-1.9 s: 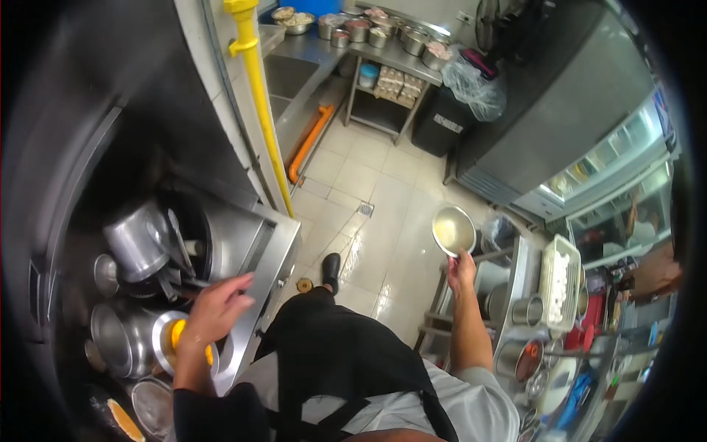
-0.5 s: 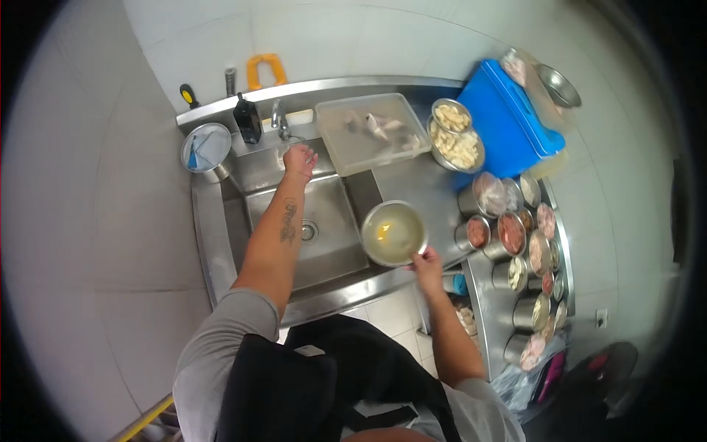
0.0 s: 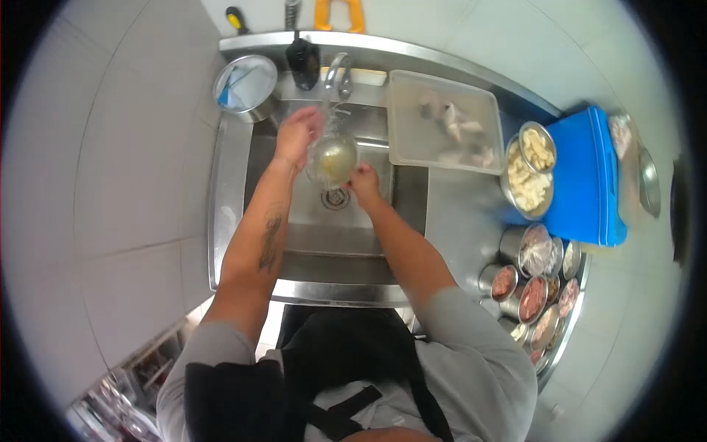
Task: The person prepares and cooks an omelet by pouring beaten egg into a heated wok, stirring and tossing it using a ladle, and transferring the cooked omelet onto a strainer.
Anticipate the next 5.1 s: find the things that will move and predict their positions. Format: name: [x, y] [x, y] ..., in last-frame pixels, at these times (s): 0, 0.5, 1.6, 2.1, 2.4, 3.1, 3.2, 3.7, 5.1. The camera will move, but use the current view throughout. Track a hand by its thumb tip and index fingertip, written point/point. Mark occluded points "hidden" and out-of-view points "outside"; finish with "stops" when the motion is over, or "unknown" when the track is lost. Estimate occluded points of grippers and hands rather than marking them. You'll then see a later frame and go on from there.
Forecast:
small steel bowl: [333, 160] [299, 170] [327, 161] [336, 163] [334, 168] [323, 175] [323, 159] [321, 152] [235, 301]
chrome faucet handle: [345, 88] [345, 88] [345, 88] [345, 88] [345, 88] [345, 88] [345, 88] [345, 88] [374, 87]
left hand: [310, 120]/[313, 112] [301, 180]/[276, 177] [317, 147]/[310, 141] [311, 151]/[317, 157] [304, 154]/[322, 164] [312, 177]/[304, 156] [311, 173]/[302, 150] [311, 168]/[308, 160] [234, 320]/[214, 300]
right hand: [349, 172]/[350, 172] [320, 176]/[323, 171] [342, 157]/[337, 154] [312, 165]/[314, 160] [308, 172]/[308, 163] [323, 152]/[324, 152] [330, 149]/[331, 146] [326, 165]/[326, 166] [356, 105]/[359, 97]

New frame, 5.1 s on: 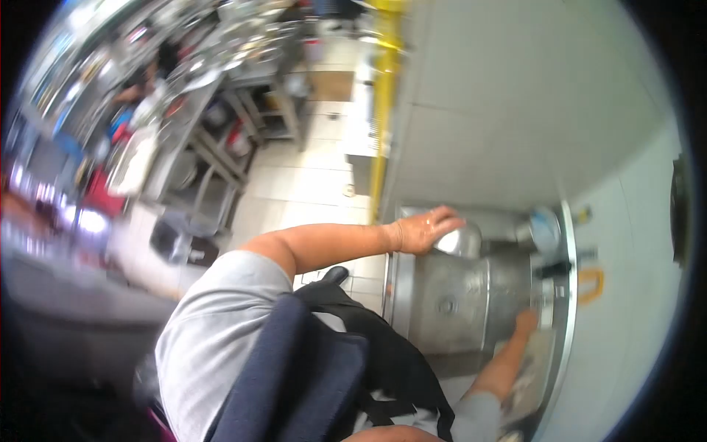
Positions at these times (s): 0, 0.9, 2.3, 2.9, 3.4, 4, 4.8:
small steel bowl: [457, 239] [164, 150] hidden hidden hidden hidden hidden
left hand: [433, 233]/[460, 222] [163, 162]/[155, 163] [200, 64]/[197, 64] [292, 25]/[292, 22] [330, 5]/[332, 2] [338, 6]/[339, 6] [346, 4]/[347, 6]
right hand: [527, 308]/[532, 309] [348, 219]/[349, 207] [313, 75]/[316, 71] [348, 10]/[349, 8] [353, 38]/[354, 41] [363, 65]/[362, 69] [362, 58]/[360, 61]

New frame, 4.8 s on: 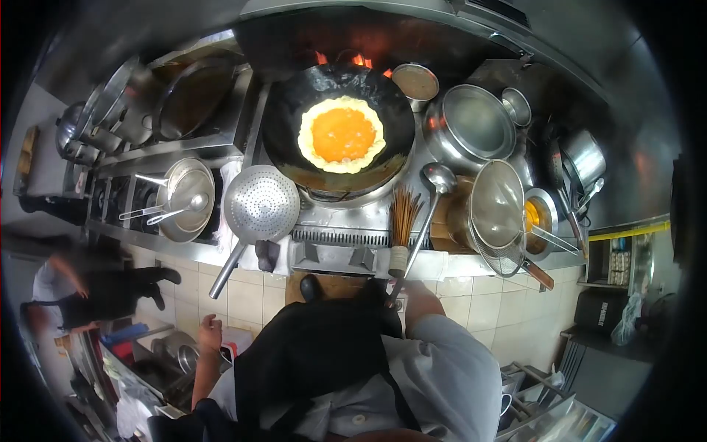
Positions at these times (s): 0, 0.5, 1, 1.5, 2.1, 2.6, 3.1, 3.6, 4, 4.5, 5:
long steel ladle with wooden grip: [421, 230] [421, 230] [421, 230] [421, 230] [421, 230] [421, 230] [421, 230] [421, 230] [421, 230] [420, 238] [430, 167]
small dark folded cloth: [267, 254] [267, 254] [267, 254] [267, 254] hidden hidden [267, 251] [267, 254] [268, 253] [262, 263] [239, 292]
left hand: [222, 324]/[219, 320] [251, 346]/[246, 340] [252, 313]/[247, 304] [271, 250]/[266, 239] [274, 252]/[271, 241] [273, 253]/[270, 242] [272, 252]/[270, 243] [271, 253]/[269, 247] [268, 253]/[268, 248] [269, 264]/[265, 254] [240, 284]/[249, 277]
right hand: [396, 278]/[396, 282] [398, 275]/[397, 280] [398, 280]/[399, 284] [399, 323]/[399, 320] [425, 432]/[427, 434] [415, 438]/[412, 437] [395, 440]/[393, 440] [443, 439]/[443, 437] [448, 431]/[445, 431] [393, 292]/[401, 292] [422, 229]/[437, 203]

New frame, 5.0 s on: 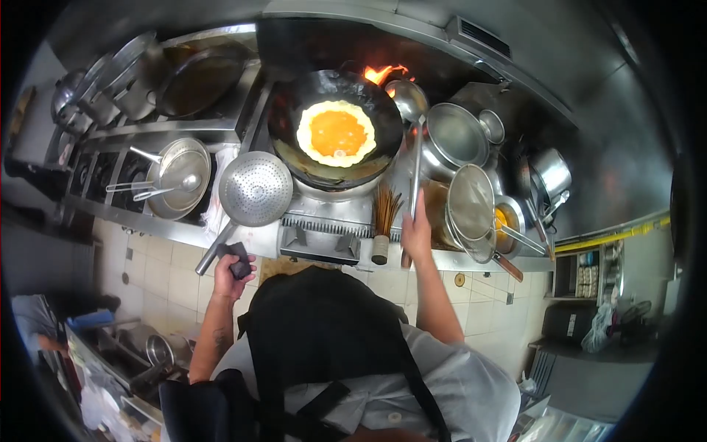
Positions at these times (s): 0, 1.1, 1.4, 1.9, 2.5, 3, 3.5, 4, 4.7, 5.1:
long steel ladle with wooden grip: [415, 166] [354, 187] [399, 158] [359, 157] [366, 170] [366, 170] [366, 170] [366, 170] [354, 158] [371, 190]
small dark folded cloth: [236, 261] [233, 234] [226, 237] [225, 238] [228, 249] [238, 267] [237, 272] [238, 268] [238, 230] [232, 228]
left hand: [235, 255]/[243, 251] [241, 223]/[246, 226] [235, 224]/[242, 229] [233, 225]/[240, 232] [233, 238]/[236, 242] [238, 256]/[239, 258] [237, 260]/[238, 264] [238, 257]/[240, 260] [249, 220]/[253, 224] [244, 219]/[249, 223]
right hand: [408, 214]/[422, 191] [371, 234]/[370, 204] [396, 200]/[404, 171] [370, 199]/[368, 169] [368, 291]/[372, 291] [366, 267]/[362, 274] [366, 273]/[365, 279] [374, 287]/[380, 287] [358, 190]/[362, 162] [396, 233]/[391, 205]

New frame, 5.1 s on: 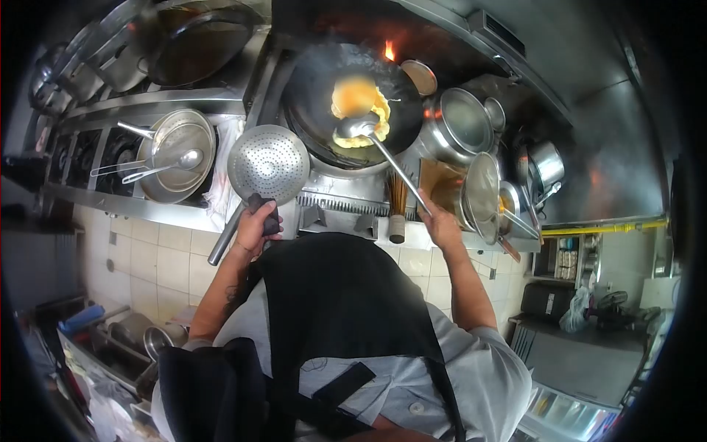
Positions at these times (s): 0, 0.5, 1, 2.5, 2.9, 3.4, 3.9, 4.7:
long steel ladle with wooden grip: [398, 171] [431, 183] [400, 157] [371, 159] [419, 139] [407, 146] [386, 167] [411, 181]
left hand: [273, 203]/[275, 206] [278, 201]/[280, 205] [265, 207]/[268, 209] [267, 214]/[270, 217] [268, 213]/[270, 213] [264, 213]/[267, 214] [272, 210]/[273, 213] [285, 213]/[281, 210]
right hand: [425, 215]/[423, 190] [456, 238]/[456, 209] [421, 204]/[418, 180] [391, 197]/[390, 174] [422, 171]/[428, 152] [411, 181]/[419, 160] [410, 227]/[412, 197] [411, 221]/[422, 196]

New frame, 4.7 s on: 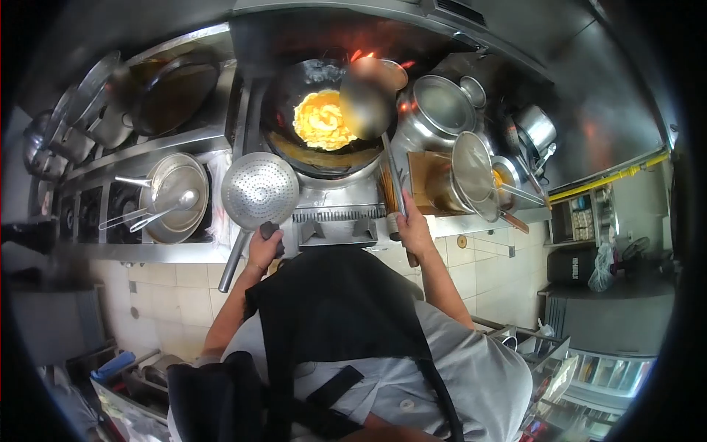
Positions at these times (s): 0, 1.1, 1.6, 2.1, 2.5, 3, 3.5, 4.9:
long steel ladle with wooden grip: [393, 177] [420, 191] [419, 190] [425, 174] [382, 189] [373, 177] [362, 144] [374, 180]
right hand: [400, 215]/[406, 188] [421, 232]/[426, 208] [416, 233]/[423, 210] [424, 230]/[433, 202] [418, 249]/[412, 216] [403, 227]/[393, 196] [386, 184]/[379, 158] [402, 228]/[395, 199]

